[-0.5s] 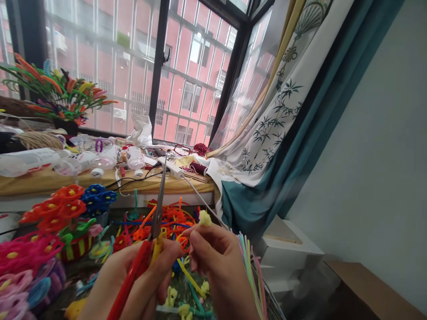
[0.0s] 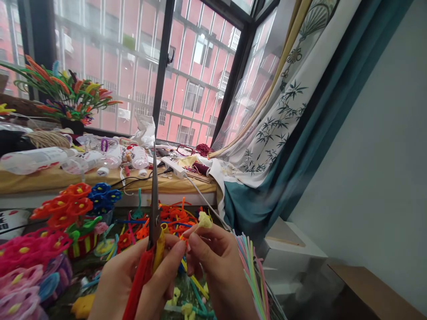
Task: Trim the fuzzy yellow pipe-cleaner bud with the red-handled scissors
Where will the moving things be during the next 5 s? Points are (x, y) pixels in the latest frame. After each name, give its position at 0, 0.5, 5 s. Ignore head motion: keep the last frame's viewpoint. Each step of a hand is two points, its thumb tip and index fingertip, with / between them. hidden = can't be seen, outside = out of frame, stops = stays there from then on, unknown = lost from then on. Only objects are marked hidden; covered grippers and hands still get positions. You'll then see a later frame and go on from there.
red-handled scissors: (153, 238) (143, 234) (157, 239)
left hand: (183, 244)/(172, 274) (174, 237)/(157, 276) (186, 239)/(164, 294)
right hand: (185, 232)/(180, 240) (192, 223)/(192, 242) (193, 231)/(193, 237)

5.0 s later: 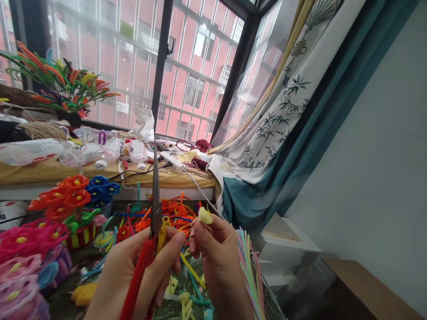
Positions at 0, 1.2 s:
left hand: (184, 231)/(161, 283) (192, 225)/(170, 267)
right hand: (191, 222)/(191, 229) (208, 209)/(205, 207)

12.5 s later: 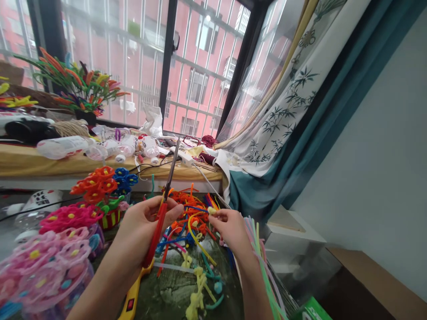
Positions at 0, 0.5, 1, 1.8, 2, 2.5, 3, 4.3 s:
red-handled scissors: (164, 199) (171, 202) (180, 207) (177, 205) (176, 204) (174, 203) (176, 205) (179, 205)
fuzzy yellow pipe-cleaner bud: (211, 211) (216, 195) (223, 201) (236, 213) (239, 219) (237, 210) (233, 208) (232, 201)
right hand: (203, 214)/(207, 222) (207, 198)/(202, 210) (199, 212)/(200, 220) (201, 219)/(206, 217) (198, 219)/(208, 222) (206, 215)/(209, 219) (206, 216)/(206, 203) (201, 214)/(211, 208)

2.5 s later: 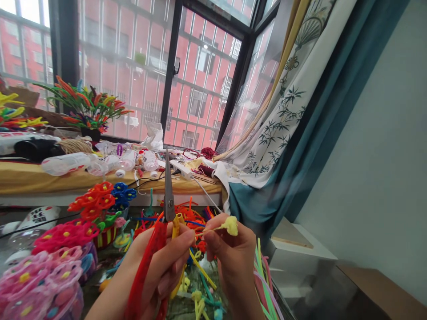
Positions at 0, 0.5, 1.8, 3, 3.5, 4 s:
red-handled scissors: (169, 220) (170, 222) (174, 221) (173, 219) (176, 221) (178, 223)
fuzzy yellow pipe-cleaner bud: (230, 226) (226, 224) (226, 216) (228, 219) (236, 236) (235, 233)
left hand: (196, 230)/(175, 261) (206, 227)/(190, 249) (204, 230)/(192, 242) (202, 225)/(177, 262) unknown
right hand: (199, 232)/(203, 236) (198, 233)/(200, 218) (194, 230)/(206, 224) (204, 230)/(210, 227) (203, 233)/(210, 237) (215, 235)/(213, 243)

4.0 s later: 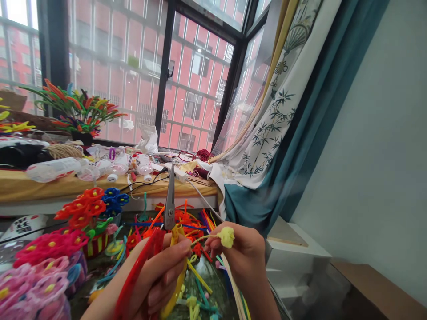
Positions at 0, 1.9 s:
right hand: (207, 239)/(205, 248) (228, 221)/(234, 237)

